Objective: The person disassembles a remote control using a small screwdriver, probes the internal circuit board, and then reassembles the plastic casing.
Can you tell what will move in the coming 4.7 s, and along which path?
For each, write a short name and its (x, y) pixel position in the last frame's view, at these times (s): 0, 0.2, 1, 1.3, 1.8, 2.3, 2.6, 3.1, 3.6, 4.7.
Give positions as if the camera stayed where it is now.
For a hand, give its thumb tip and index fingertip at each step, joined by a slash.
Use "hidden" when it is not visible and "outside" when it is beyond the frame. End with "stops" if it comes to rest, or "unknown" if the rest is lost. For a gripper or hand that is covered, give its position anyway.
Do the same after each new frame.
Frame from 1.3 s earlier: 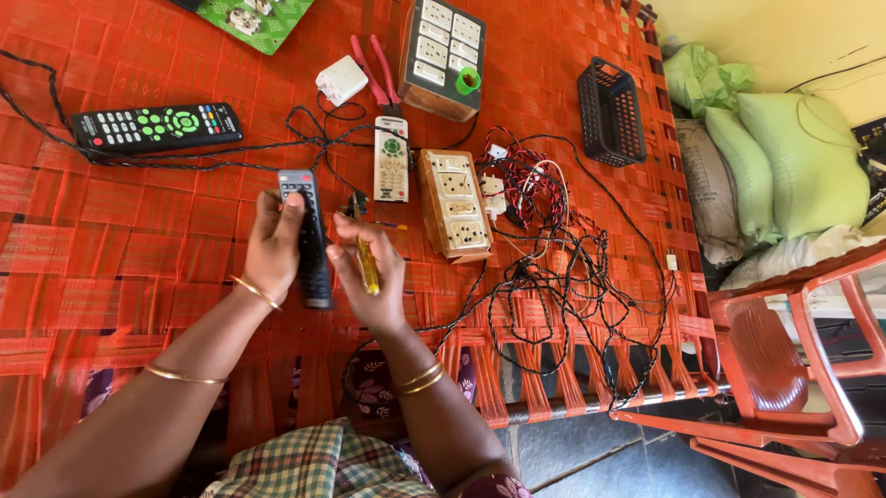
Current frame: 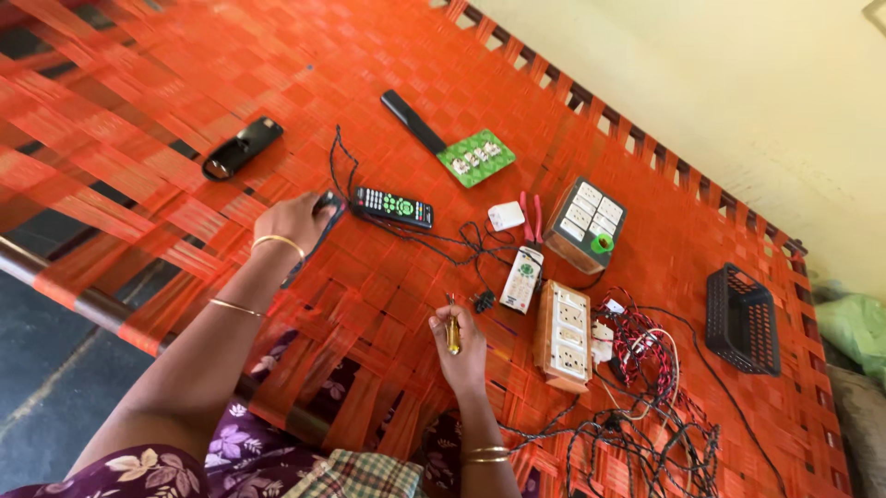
slim black remote control: (310, 238) (295, 234) (288, 234) (288, 234) (288, 234) (288, 234) (283, 223) (277, 187) stops
left hand: (331, 207)/(317, 202) (323, 214)/(302, 203) (231, 140)/(224, 140) (214, 140)/(209, 153) (252, 180)/(231, 143) (291, 244)/(272, 193) (286, 245)/(286, 218) (284, 204)/(279, 180) (284, 206)/(271, 172) (270, 210)/(237, 172)

